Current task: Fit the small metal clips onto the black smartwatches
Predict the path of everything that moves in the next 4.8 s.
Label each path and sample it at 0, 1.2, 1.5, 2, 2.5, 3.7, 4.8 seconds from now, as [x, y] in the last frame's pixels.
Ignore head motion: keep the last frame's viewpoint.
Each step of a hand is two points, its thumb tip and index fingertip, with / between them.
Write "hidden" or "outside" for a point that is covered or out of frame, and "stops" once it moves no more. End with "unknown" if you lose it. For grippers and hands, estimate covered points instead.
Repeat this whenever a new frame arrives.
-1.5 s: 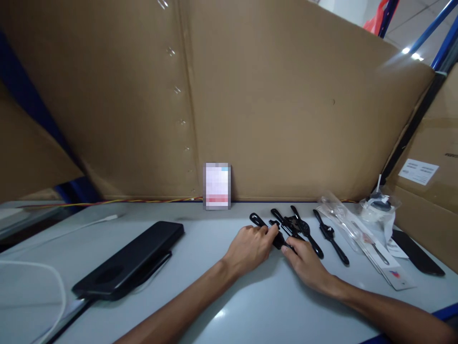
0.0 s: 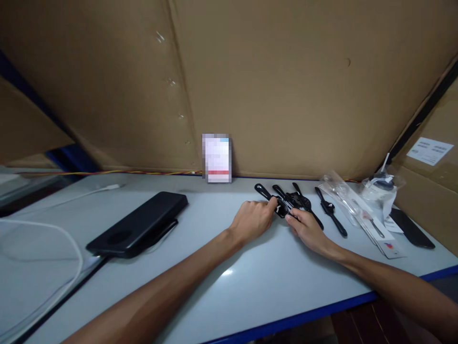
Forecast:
black two-handled tool with slotted handles: [281, 205] [308, 187] [314, 196] [310, 201] stops
black two-handled tool with solid handles: [328, 207] [328, 207] [328, 207] [328, 207] [330, 208] [277, 199] [278, 206]
left hand: [266, 212]/[270, 210] [267, 210]/[267, 214] [267, 210]/[267, 214] [267, 210]/[267, 214] [267, 211]/[268, 214] [282, 206]/[276, 209] [281, 204]/[277, 215]
right hand: [285, 216]/[293, 226] [312, 191]/[317, 201] [316, 203]/[319, 203] [331, 200]/[338, 208] [332, 221]/[342, 224] [290, 207]/[296, 218] [287, 216]/[294, 227]

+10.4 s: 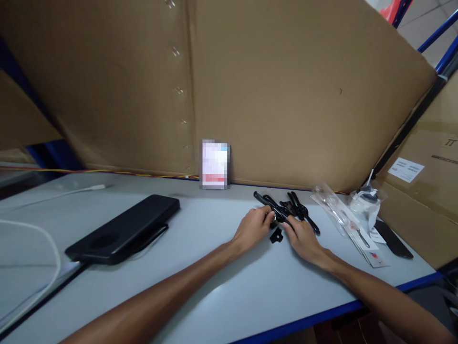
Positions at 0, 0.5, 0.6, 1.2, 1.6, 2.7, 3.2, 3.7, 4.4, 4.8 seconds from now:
black two-handled tool with solid handles: [278, 213] [277, 213] [277, 213] [277, 214] [277, 214] [281, 210] [307, 190] [310, 201] [306, 208] [307, 208]
left hand: [273, 212]/[269, 224] [272, 212]/[268, 223] [272, 212]/[268, 223] [277, 219]/[270, 221] [275, 214]/[270, 225] [273, 221]/[270, 222] [270, 223]/[269, 225] [264, 212]/[264, 215] [271, 217]/[268, 217] [279, 236]/[273, 226]
right hand: [284, 224]/[283, 229] [283, 224]/[285, 232] [283, 223]/[286, 234] [283, 223]/[289, 235] [282, 222]/[288, 235] [284, 219]/[287, 230] [311, 197]/[314, 210] [314, 203]/[313, 211] [309, 220]/[313, 220] [310, 222]/[315, 223]

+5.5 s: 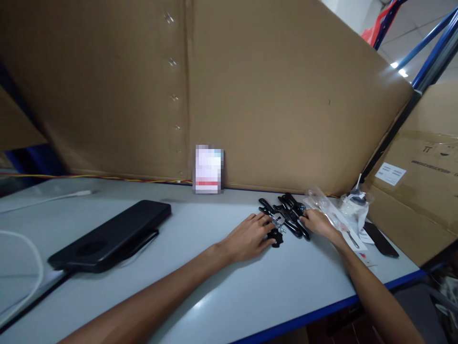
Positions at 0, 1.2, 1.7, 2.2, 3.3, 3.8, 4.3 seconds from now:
right hand: [301, 218]/[304, 224] [286, 226]/[291, 234] [284, 224]/[288, 231] [310, 215]/[313, 215] [304, 223]/[307, 225] [303, 216]/[308, 222] [299, 226]/[306, 232]

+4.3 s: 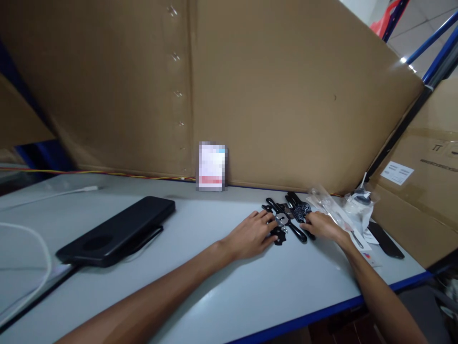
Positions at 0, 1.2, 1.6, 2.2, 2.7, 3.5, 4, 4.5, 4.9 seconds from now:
glossy black two-handled tool: [285, 217] [285, 217] [285, 217] [285, 217] [289, 213] [290, 200] [287, 200] [285, 201] [268, 201]
left hand: [276, 236]/[278, 230] [277, 237]/[277, 229] [279, 237]/[277, 229] [277, 237]/[277, 229] [276, 235]/[279, 228] [273, 228]/[277, 225] [275, 236]/[273, 229] [266, 201]/[260, 207] [270, 203]/[262, 210]
right hand: [302, 225]/[309, 231] [284, 198]/[292, 201] [285, 197]/[292, 201] [294, 200]/[296, 209] [290, 227]/[291, 229] [287, 207]/[294, 217] [284, 209]/[294, 218] [287, 208]/[289, 218] [273, 204]/[277, 220]

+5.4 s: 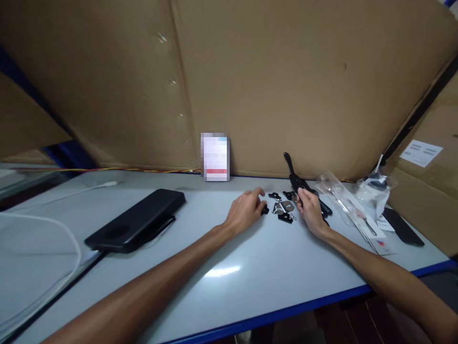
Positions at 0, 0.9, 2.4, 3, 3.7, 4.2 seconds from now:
slotted silver metal plate: [286, 206] hidden [283, 212] stops
left hand: [263, 201]/[265, 198] [279, 220]/[284, 213] [281, 216]/[284, 203] [285, 219]/[281, 211] [281, 222]/[281, 213] [275, 220]/[285, 211]
right hand: [299, 186]/[299, 201] [295, 189]/[297, 204] [295, 188]/[301, 201] [290, 192]/[300, 203] [298, 186]/[303, 200] [295, 188]/[302, 201]

